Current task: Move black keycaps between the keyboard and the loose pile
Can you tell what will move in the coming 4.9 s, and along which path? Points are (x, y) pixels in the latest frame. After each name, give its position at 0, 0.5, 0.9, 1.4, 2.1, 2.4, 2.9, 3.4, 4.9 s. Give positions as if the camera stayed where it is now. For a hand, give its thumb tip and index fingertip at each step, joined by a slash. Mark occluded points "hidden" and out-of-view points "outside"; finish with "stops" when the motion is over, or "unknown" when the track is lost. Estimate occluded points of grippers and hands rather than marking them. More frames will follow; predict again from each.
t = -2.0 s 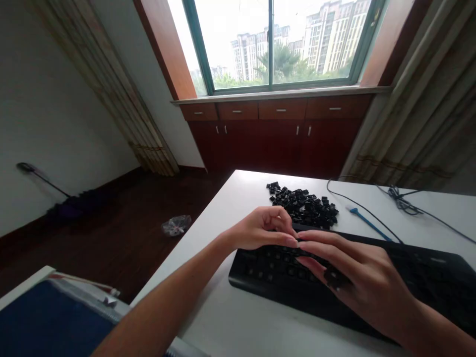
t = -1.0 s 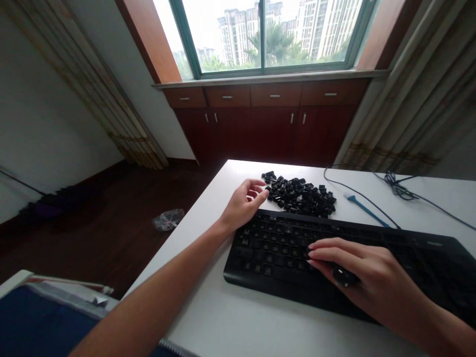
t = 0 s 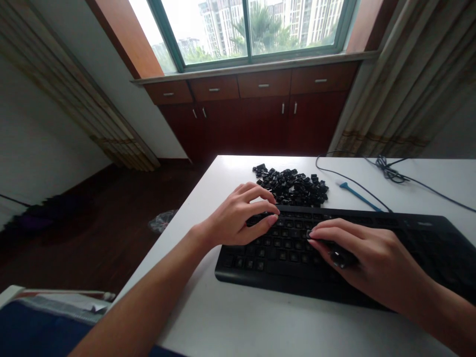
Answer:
handful of black keycaps: (341, 258) (335, 263) (333, 263) (332, 262) stops
black keycap: (309, 234) (304, 241) (304, 241) (304, 243) stops
left hand: (274, 221)/(281, 216) (271, 213)/(281, 246) (273, 211)/(284, 234) (279, 229)/(286, 254) (283, 218)/(294, 231) (285, 255)/(290, 230) (273, 274)/(264, 240) (263, 273)/(250, 242) (272, 279)/(260, 243)
right hand: (324, 247)/(312, 240) (320, 254)/(308, 248) (318, 254)/(307, 248) stops

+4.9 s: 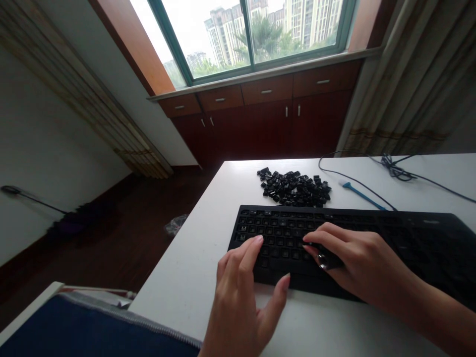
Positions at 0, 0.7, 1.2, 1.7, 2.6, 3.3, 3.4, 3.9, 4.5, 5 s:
handful of black keycaps: (328, 259) (328, 258) (328, 259) (328, 259) (331, 256) (360, 224) (358, 221) (353, 215) (349, 228) (325, 275)
black keycap: (305, 243) (305, 242) (305, 243) (305, 242) (307, 239) (327, 209) (327, 209) (329, 208) (321, 218) (296, 256)
left hand: (274, 274)/(261, 240) (273, 272)/(265, 243) (276, 274)/(269, 245) (278, 272)/(279, 252) (297, 290)/(295, 255) (299, 288)/(297, 255) (296, 286)/(297, 255) (293, 288)/(297, 254) (295, 290)/(297, 255) (285, 279)/(282, 249)
right hand: (317, 251)/(306, 243) (317, 251)/(306, 243) (317, 251)/(306, 244) (316, 251)/(305, 240) (320, 248)/(308, 235) (335, 218)/(331, 211) (337, 216)/(332, 211) (336, 211)/(334, 209) (329, 226)/(324, 222) (316, 262)/(298, 261)

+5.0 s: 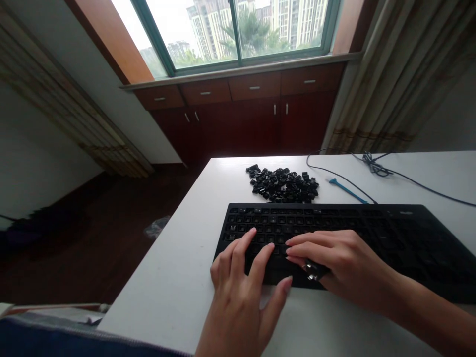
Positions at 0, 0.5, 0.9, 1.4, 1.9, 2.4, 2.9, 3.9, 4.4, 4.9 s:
handful of black keycaps: (315, 270) (317, 267) (316, 269) (335, 232) (306, 236) (360, 218) (317, 262) (315, 265) (316, 269) (318, 272)
black keycap: (287, 253) (287, 254) (288, 253) (288, 248) (288, 244) (288, 239) (285, 241) (279, 248) stops
left hand: (276, 277)/(273, 247) (277, 279)/(272, 248) (277, 279)/(272, 248) (258, 270)/(262, 241) (242, 262)/(249, 236) (285, 254)/(295, 234) (278, 246)/(288, 237) (275, 250)/(285, 245) (274, 247)/(284, 248) (274, 244)/(283, 243)
right hand: (306, 258)/(290, 258) (308, 260)/(289, 260) (305, 259)/(288, 259) (296, 223)/(329, 261) (262, 223)/(292, 258) (319, 210)/(344, 239) (297, 254)/(291, 246) (296, 258)/(284, 246) (306, 255)/(286, 252) (310, 259)/(287, 257)

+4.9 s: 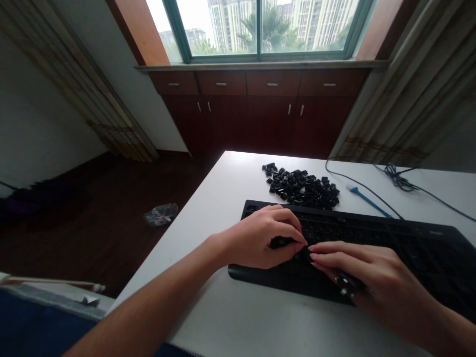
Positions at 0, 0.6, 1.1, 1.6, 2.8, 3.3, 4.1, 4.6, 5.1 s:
handful of black keycaps: (348, 285) (376, 277) (380, 246) (352, 253) (348, 300) (352, 301) (355, 298) (352, 297) (351, 296)
left hand: (302, 248)/(310, 249) (301, 241)/(312, 241) (277, 191)/(280, 189) (290, 225)/(296, 226) (271, 188)/(273, 182) (272, 170)/(273, 161) (271, 177)/(271, 172) stops
right hand: (337, 269)/(313, 263) (337, 265)/(349, 276) (318, 224)/(353, 278) (329, 242)/(314, 232) (326, 275)/(309, 266) (327, 276)/(312, 268) (335, 274)/(316, 269) (333, 273)/(316, 270) (329, 275)/(313, 269)

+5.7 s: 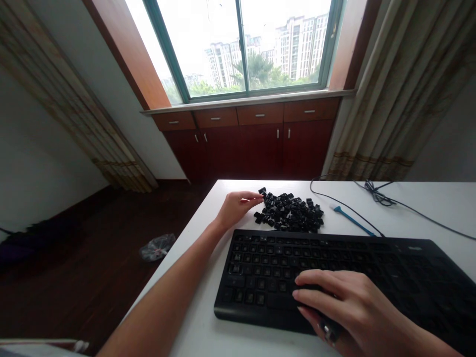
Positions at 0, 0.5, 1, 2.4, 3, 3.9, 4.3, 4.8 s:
handful of black keycaps: (332, 330) (354, 264) (366, 258) (358, 260) (343, 270) (248, 240) (255, 235) (253, 246)
black keycap: (264, 198) (321, 240) (325, 237) (324, 232) (310, 258) (232, 241) stops
black keycap: hidden hidden hidden (284, 197) (243, 197) stops
left hand: (263, 200)/(264, 198) (325, 245)/(327, 241) (322, 237)/(324, 235) (280, 197)/(282, 193) (242, 198)/(242, 194) (241, 198)/(244, 196) (244, 200)/(245, 198) (244, 201)/(245, 198)
right hand: (310, 304)/(295, 300) (332, 253)/(322, 237) (336, 250)/(334, 239) (338, 249)/(326, 231) (320, 266)/(313, 253) (236, 244)/(237, 238) (242, 239)/(239, 237) (244, 244)/(238, 244)

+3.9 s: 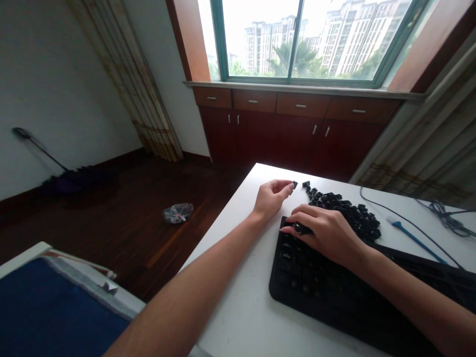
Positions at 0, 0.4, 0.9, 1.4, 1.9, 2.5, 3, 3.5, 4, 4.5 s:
handful of black keycaps: (302, 228) (312, 225) (309, 236) (313, 227) (324, 185) (344, 194) (353, 206) (374, 205) (360, 230) (363, 225)
black keycap: (295, 184) (296, 186) (295, 187) (295, 186) (277, 174) (302, 186) (321, 199) (337, 201) (334, 235) (331, 232)
left hand: (296, 185)/(294, 183) (297, 187)/(296, 185) (297, 188)/(296, 185) (297, 187)/(295, 185) (277, 173)/(277, 172) (301, 183)/(305, 182) (318, 198)/(320, 197) (321, 199)/(323, 202) (325, 213)/(326, 206) (322, 235)/(326, 220)
right hand: (290, 228)/(288, 223) (296, 225)/(291, 223) (298, 231)/(290, 230) (295, 224)/(295, 221) (280, 177)/(300, 208) (320, 189)/(318, 179) (329, 205)/(323, 197) (348, 207)/(339, 198) (342, 241)/(333, 233) (342, 239)/(335, 224)

